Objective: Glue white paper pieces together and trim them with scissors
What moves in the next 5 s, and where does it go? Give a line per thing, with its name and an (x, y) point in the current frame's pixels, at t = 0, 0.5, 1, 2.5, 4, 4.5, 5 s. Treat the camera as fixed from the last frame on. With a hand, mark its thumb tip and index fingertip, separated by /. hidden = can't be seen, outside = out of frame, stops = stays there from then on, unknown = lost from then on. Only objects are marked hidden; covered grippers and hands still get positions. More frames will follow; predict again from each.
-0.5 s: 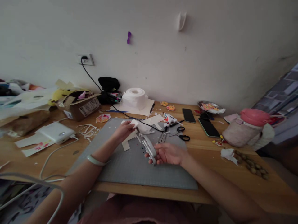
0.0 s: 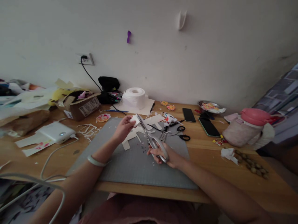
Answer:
right hand: (150, 152)/(150, 149) (158, 141)/(152, 144) (160, 141)/(152, 144) (157, 143)/(152, 144) stops

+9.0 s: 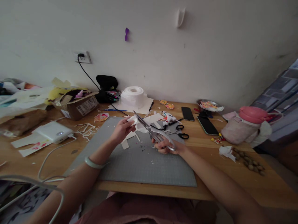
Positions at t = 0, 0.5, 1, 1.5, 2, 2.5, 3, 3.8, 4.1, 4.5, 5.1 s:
left hand: (136, 123)/(133, 122) (136, 123)/(133, 122) (137, 123)/(135, 123) (139, 124)/(137, 124) (140, 125)/(137, 125) (140, 125)/(137, 127) (141, 126)/(138, 128) (141, 127)/(140, 129) (134, 120)/(134, 121) (135, 119)/(133, 123) (132, 119)/(130, 117)
right hand: (158, 148)/(154, 143) (158, 144)/(154, 143) (159, 140)/(154, 143) (159, 147)/(154, 143) (164, 139)/(154, 143) (159, 148)/(153, 143) (163, 141)/(154, 144) (163, 134)/(154, 141) (158, 139)/(154, 142) (156, 141)/(153, 144) (154, 141)/(152, 144)

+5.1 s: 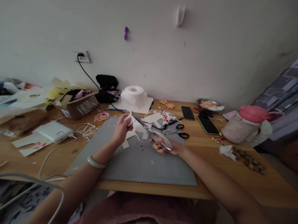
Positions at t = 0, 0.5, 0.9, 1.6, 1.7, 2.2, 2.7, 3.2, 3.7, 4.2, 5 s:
left hand: (132, 118)/(129, 117) (133, 120)/(131, 119) (133, 120)/(130, 119) (133, 119)/(129, 117) (134, 119)/(129, 117) (133, 120)/(133, 120) (135, 120)/(133, 123) stops

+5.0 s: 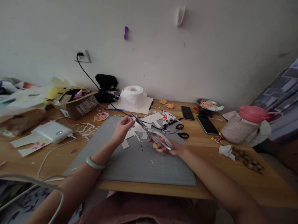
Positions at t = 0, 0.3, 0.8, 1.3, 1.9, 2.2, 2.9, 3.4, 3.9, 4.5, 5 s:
left hand: (136, 122)/(131, 124) (135, 122)/(131, 123) (132, 118)/(130, 119) (133, 118)/(132, 116) (134, 119)/(130, 117) (133, 119)/(128, 116) (132, 118)/(129, 116) stops

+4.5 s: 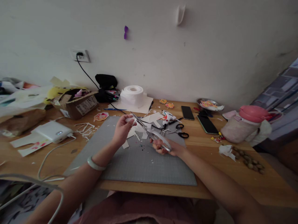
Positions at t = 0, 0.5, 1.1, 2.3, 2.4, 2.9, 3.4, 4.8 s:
right hand: (153, 144)/(153, 145) (156, 137)/(153, 142) (153, 142)/(153, 145) (154, 139)/(152, 144) (154, 140)/(152, 144) (154, 140)/(152, 144) (156, 136)/(151, 144) (155, 136)/(153, 141)

